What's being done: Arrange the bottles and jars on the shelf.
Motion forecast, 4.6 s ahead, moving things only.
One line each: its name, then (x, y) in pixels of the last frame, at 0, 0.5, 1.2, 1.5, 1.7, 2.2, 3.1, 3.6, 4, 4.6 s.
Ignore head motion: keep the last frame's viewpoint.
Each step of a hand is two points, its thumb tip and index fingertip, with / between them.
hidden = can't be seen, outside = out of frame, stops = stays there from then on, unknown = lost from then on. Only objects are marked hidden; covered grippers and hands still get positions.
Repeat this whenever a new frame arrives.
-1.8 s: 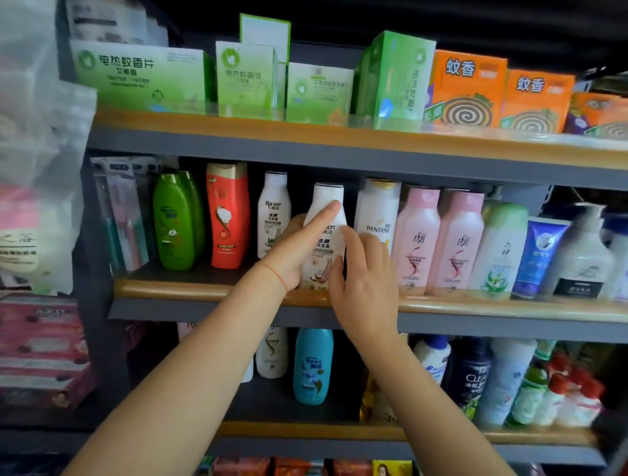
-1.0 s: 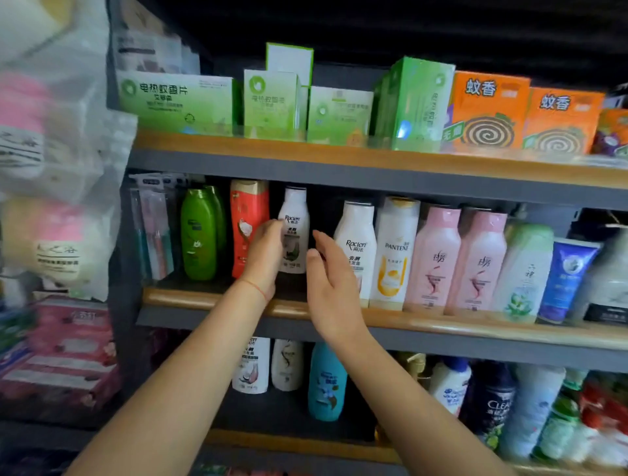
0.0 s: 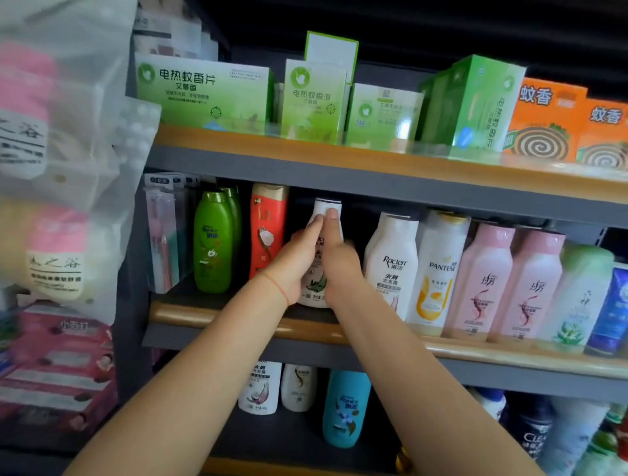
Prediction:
white Racien shampoo bottle with green leaf picture: (320, 253) (328, 265) (343, 267) stops
red shampoo bottle with gold cap: (268, 231) (268, 231) (268, 231) (268, 231) (268, 231) (268, 231) (268, 242) (268, 241) (267, 246) (275, 252)
left hand: (327, 211)/(323, 228) (338, 228)/(342, 243) (370, 237)/(348, 237) (376, 235)/(348, 233) (372, 238)/(347, 232) (368, 233)/(347, 233) (259, 198)/(279, 211) (269, 187)/(277, 210) (273, 200)/(278, 217) (281, 206)/(296, 226)
right hand: (329, 208)/(317, 240) (333, 279)/(330, 264) (399, 295)/(393, 260) (389, 262)/(385, 214) (395, 264)/(385, 225) (392, 267)/(382, 226) (268, 192)/(290, 217) (268, 184)/(265, 216) (271, 192)/(278, 221) (278, 215)/(288, 231)

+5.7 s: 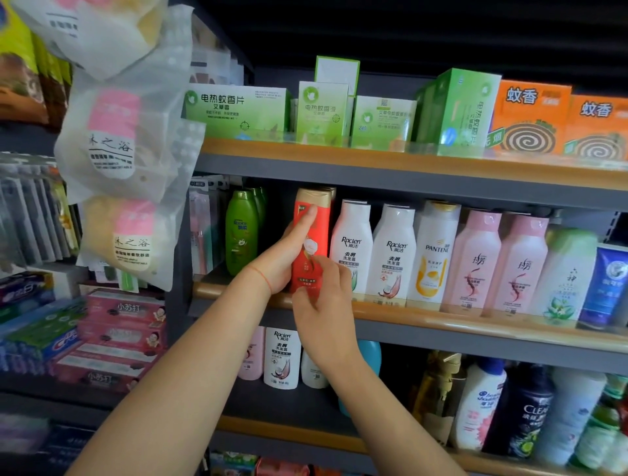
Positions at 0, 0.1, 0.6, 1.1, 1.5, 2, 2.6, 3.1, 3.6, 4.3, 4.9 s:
green shampoo bottles: (242, 232) (242, 232) (242, 232) (244, 232) (249, 234) (252, 233) (253, 240) (261, 241) (275, 246) (269, 249) (269, 249)
left hand: (316, 207)/(324, 223) (317, 207)/(325, 224) (285, 200)/(291, 212) (224, 179)/(232, 194) (232, 189)/(250, 207) (241, 188)/(259, 208) (242, 196)/(264, 218) (249, 198)/(275, 221) (284, 210)/(282, 216) (321, 345)/(317, 372) (362, 352)/(355, 352)
right hand: (302, 288)/(312, 252) (303, 288)/(312, 253) (291, 273)/(288, 252) (254, 188)/(275, 206) (254, 188)/(261, 205) (260, 192)/(247, 210) (267, 202)/(270, 219) (271, 217)/(282, 224) (262, 291)/(282, 248) (348, 384)/(336, 379) (372, 360)/(385, 356)

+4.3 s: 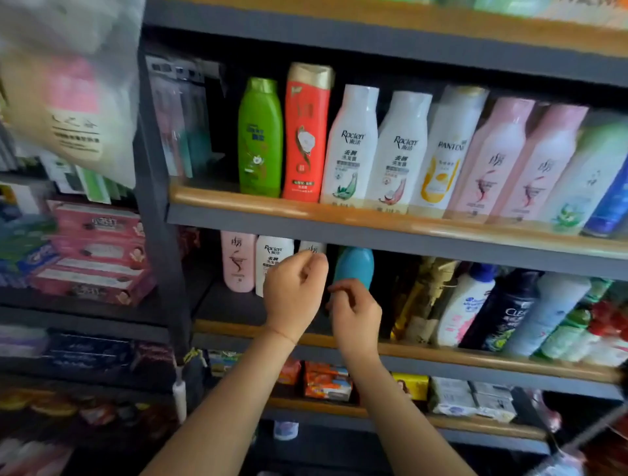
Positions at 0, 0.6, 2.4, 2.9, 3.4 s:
turquoise Rejoice shampoo bottle: (353, 275) (355, 285) hidden hidden (364, 293)
left hand: (316, 254)/(312, 280) (356, 266)/(349, 266) unknown
right hand: (342, 292)/(331, 287) (366, 272)/(378, 270) unknown

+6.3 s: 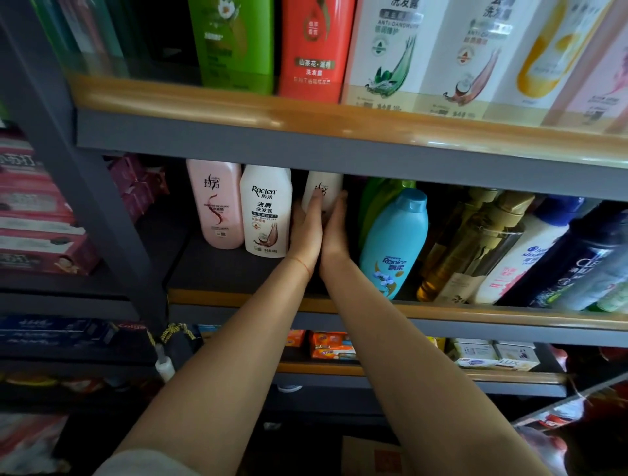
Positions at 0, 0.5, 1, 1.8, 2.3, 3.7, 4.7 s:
cream Lafang shampoo bottle: (321, 204) (322, 206) (322, 212) (315, 228) (318, 232) (336, 238) (323, 236)
left hand: (324, 185)/(313, 193) (327, 187)/(316, 188) (330, 199)/(318, 194) (323, 223)/(307, 218) (340, 222)/(315, 212) (368, 252)/(335, 211) (347, 249)/(289, 207)

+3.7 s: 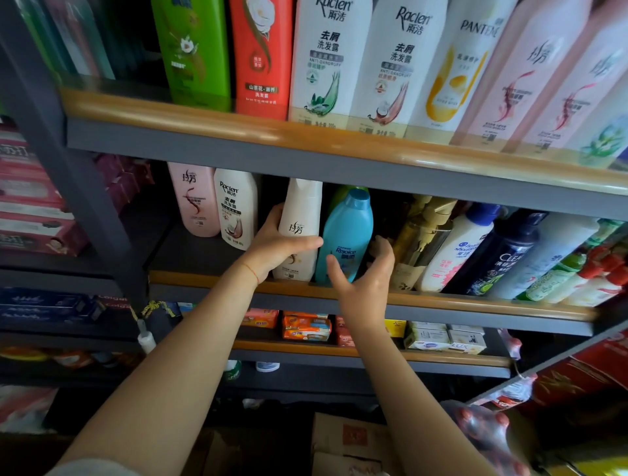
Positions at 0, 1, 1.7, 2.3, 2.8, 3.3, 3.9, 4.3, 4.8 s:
turquoise Rejoice shampoo bottle: (345, 238) (345, 238) (348, 238) (351, 238) (355, 239) (360, 239) (366, 238) stops
cream Lafang shampoo bottle: (298, 230) (285, 227) stops
left hand: (321, 242)/(300, 206) (303, 239)/(256, 201) (360, 215)/(327, 200) (369, 218)/(337, 203) (372, 226)/(341, 206) (383, 241)/(347, 211) (392, 246)/(356, 211) (348, 235)/(335, 215) (300, 216)/(272, 193)
right hand: (329, 257)/(373, 236) (338, 243)/(360, 229) (360, 224)/(364, 214) (362, 219)/(360, 211) (366, 224)/(361, 219) (359, 265)/(378, 248) (366, 267)/(384, 260) (354, 264)/(354, 266) (285, 232)/(314, 214)

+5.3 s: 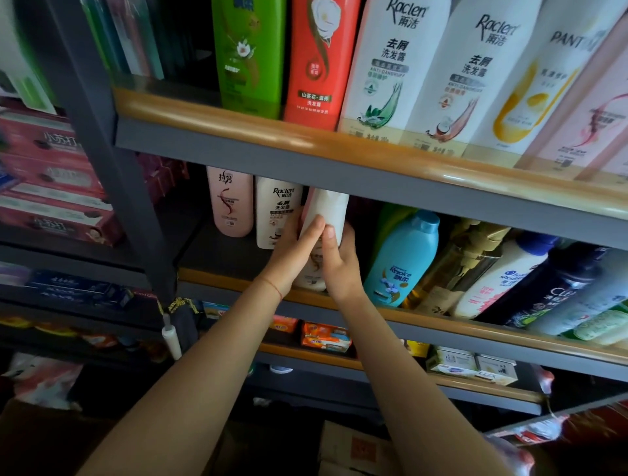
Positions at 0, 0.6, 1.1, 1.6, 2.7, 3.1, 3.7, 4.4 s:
cream Lafang shampoo bottle: (320, 238) (350, 242) (355, 243) stops
white Racien shampoo bottle with coconut picture: (277, 212) (277, 212) (277, 212) (277, 212) (280, 212) (281, 219) (288, 231) (305, 235)
left hand: (328, 215)/(313, 200) (346, 224)/(350, 221) (331, 217)/(353, 229) (282, 224)/(288, 221) (272, 189)/(273, 186) (270, 195)/(274, 207) (277, 202)/(287, 209) (281, 212)/(305, 222)
right hand: (325, 226)/(332, 215) (340, 270)/(366, 252) (353, 276)/(372, 265) (324, 261)/(321, 259) (275, 194)/(284, 200) (271, 207)/(284, 211) (283, 248)/(297, 241) (302, 290)/(312, 267)

